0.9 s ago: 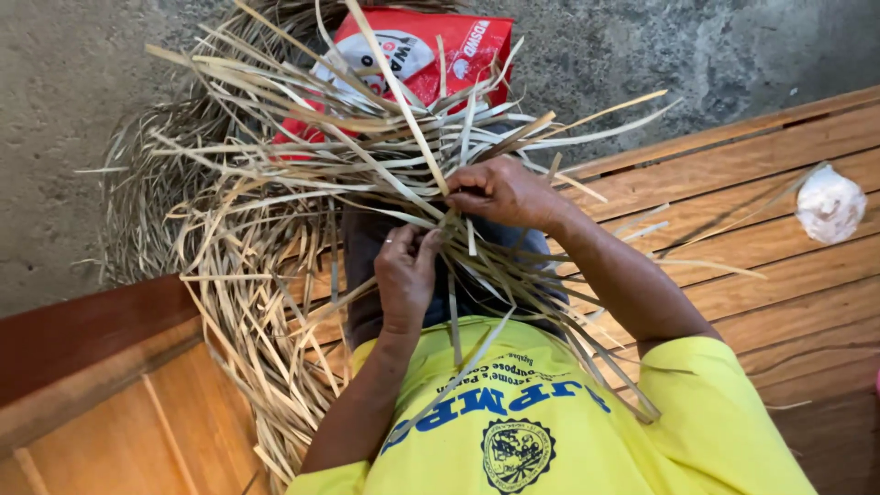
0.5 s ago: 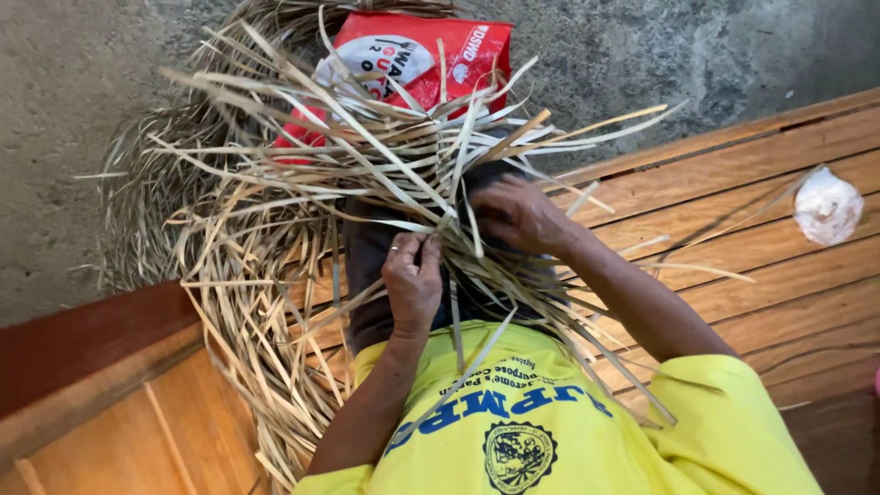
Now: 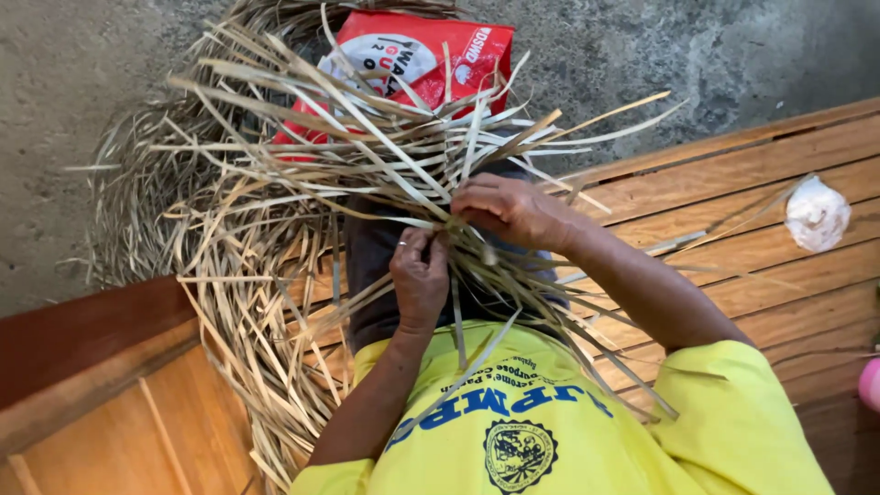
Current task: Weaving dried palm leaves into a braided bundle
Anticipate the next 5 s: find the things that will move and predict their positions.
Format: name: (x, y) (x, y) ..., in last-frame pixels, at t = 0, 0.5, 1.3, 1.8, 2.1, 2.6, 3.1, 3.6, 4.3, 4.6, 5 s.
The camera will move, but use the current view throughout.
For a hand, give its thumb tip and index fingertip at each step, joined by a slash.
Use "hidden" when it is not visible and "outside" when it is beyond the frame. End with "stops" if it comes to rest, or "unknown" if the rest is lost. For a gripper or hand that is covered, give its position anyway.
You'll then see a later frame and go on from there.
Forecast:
partly braided palm leaf bundle: (443, 195) (444, 197) (448, 191) (449, 194) (442, 191) (443, 187) (440, 184) (432, 184) (427, 187) (431, 189) (438, 191)
left hand: (439, 232)/(441, 233) (441, 227)/(449, 223) (454, 215)/(453, 207) (456, 224)/(458, 220) (455, 212)/(453, 211) (441, 220)/(446, 215) (434, 217)/(441, 212) (437, 216)/(434, 211) (419, 213)/(417, 209) (409, 223)/(408, 219) (433, 212)/(428, 215)
right hand: (467, 214)/(452, 211) (438, 222)/(439, 221) (477, 239)/(461, 231) (464, 238)/(449, 222) (442, 210)/(450, 203) (459, 222)/(460, 219) (449, 218)/(445, 210) (435, 187)/(443, 182) (432, 195)/(437, 197) (459, 225)/(459, 221) (468, 274)/(465, 270)

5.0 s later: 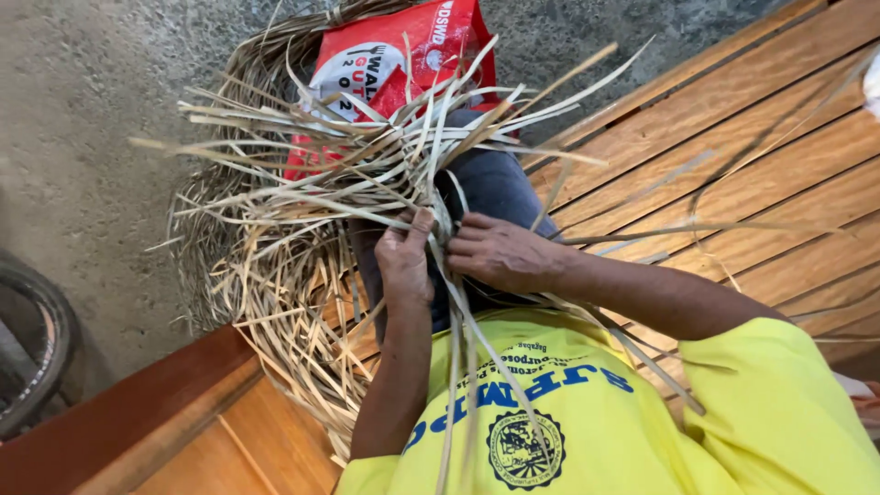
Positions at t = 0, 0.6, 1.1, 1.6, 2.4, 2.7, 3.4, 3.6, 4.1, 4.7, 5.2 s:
left hand: (426, 211)/(423, 214) (429, 213)/(415, 210) (432, 210)/(418, 223) (409, 235)/(414, 242) (429, 228)/(425, 217) (428, 235)/(426, 230) (431, 227)/(433, 220) (399, 215)/(385, 210) (452, 222)/(452, 210) (439, 224)/(443, 221) (434, 215)/(438, 206)
right hand: (459, 268)/(457, 265) (433, 215)/(424, 196) (440, 205)/(445, 206) (401, 314)/(390, 298) (440, 226)/(419, 215) (441, 223)/(416, 215) (459, 238)/(449, 232) (463, 241)/(451, 230) (469, 236)/(453, 230) (422, 227)/(425, 217) (424, 220)/(436, 201)

